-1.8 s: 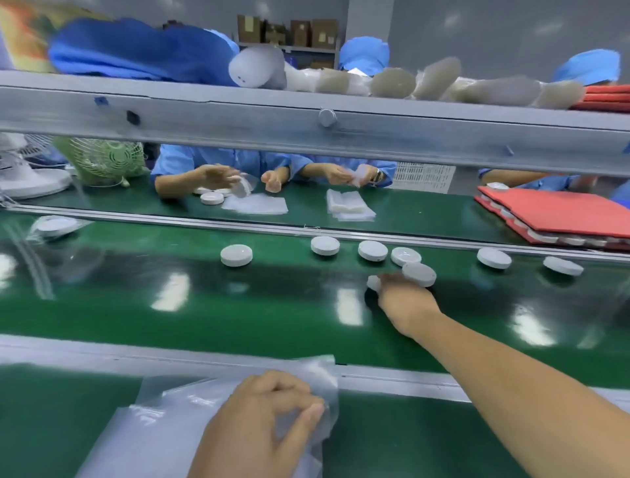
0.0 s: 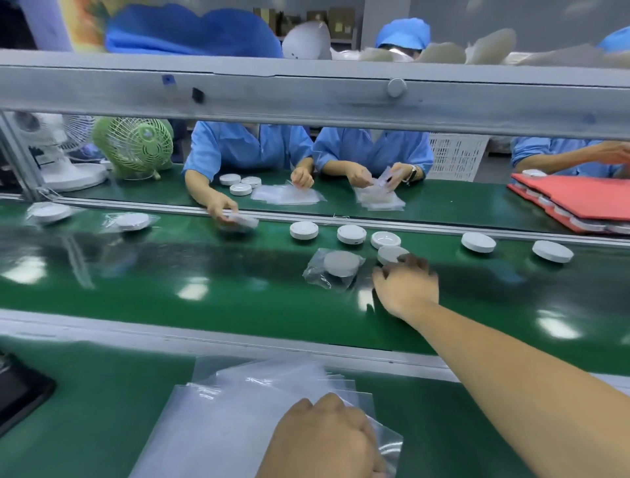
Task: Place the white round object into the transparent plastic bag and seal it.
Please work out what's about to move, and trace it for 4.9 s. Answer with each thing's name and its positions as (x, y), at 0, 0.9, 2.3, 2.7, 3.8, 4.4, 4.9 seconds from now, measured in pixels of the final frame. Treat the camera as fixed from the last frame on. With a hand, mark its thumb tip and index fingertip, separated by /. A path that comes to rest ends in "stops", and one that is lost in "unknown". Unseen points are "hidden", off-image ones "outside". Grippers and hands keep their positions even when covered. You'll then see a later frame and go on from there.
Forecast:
white round disc: (393, 255) (415, 401) (387, 318) stops
transparent plastic bag: (364, 439) (359, 455) (389, 325) stops
transparent plastic bag: hidden hidden (340, 443) (336, 439) (334, 422) (331, 422) (340, 428)
left hand: (352, 438)/(343, 430) (352, 383)/(356, 394) (400, 455)/(403, 422) (392, 449)/(395, 423) (386, 438)/(383, 427) (383, 436)/(385, 426) (381, 409)/(391, 413)
right hand: (379, 269)/(384, 283) (441, 396)/(415, 395) (373, 300)/(367, 290) (349, 313)/(359, 324) (409, 371)/(417, 390) (450, 358)/(435, 380) (395, 417)/(386, 354)

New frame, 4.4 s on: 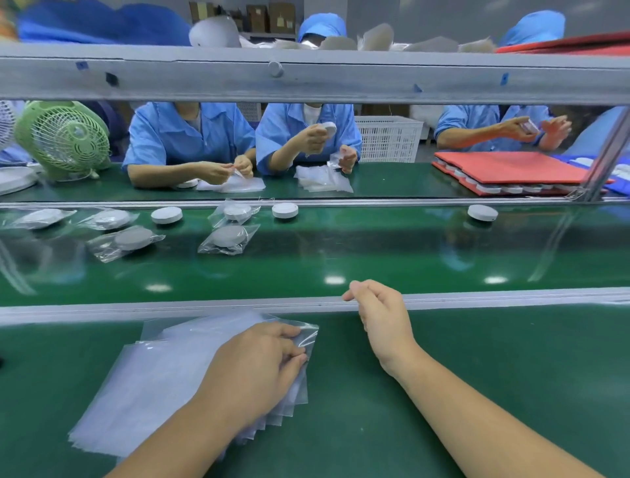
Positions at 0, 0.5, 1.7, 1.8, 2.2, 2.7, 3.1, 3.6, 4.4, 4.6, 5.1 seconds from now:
transparent plastic bag: (266, 350) (269, 348) (271, 341) (270, 340) (269, 342) (279, 341) stops
left hand: (305, 350)/(310, 347) (300, 328)/(307, 329) (330, 364)/(317, 331) (328, 365)/(317, 331) (324, 361)/(316, 338) (328, 365)/(313, 355) (327, 365)/(315, 351) stops
right hand: (353, 284)/(345, 304) (313, 334)/(306, 290) (325, 318)/(325, 307) (323, 319)/(324, 310) (313, 321)/(321, 308) (371, 278)/(372, 271) (363, 280)/(363, 273) (359, 283)/(359, 277) (356, 285)/(354, 282) stops

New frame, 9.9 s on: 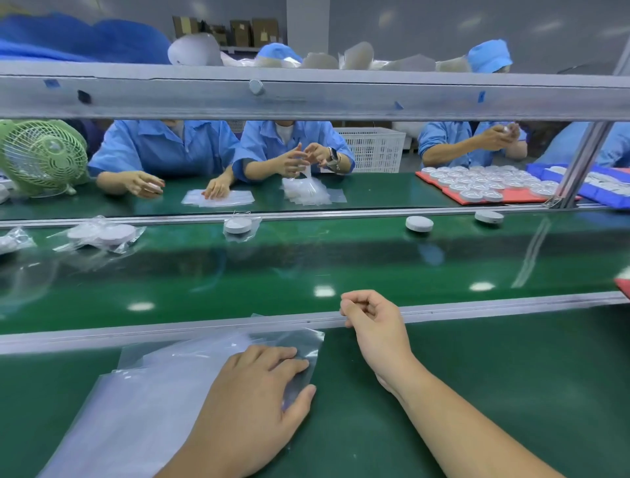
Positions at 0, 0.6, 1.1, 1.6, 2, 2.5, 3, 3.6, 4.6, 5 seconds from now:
left hand: (311, 392)/(305, 374) (312, 388)/(307, 369) (312, 386)/(308, 362) (311, 385)/(308, 357) (312, 388)/(307, 366) (312, 388)/(307, 367) (311, 391)/(306, 369) (311, 394)/(305, 375) (310, 393)/(304, 373) (312, 389)/(307, 368)

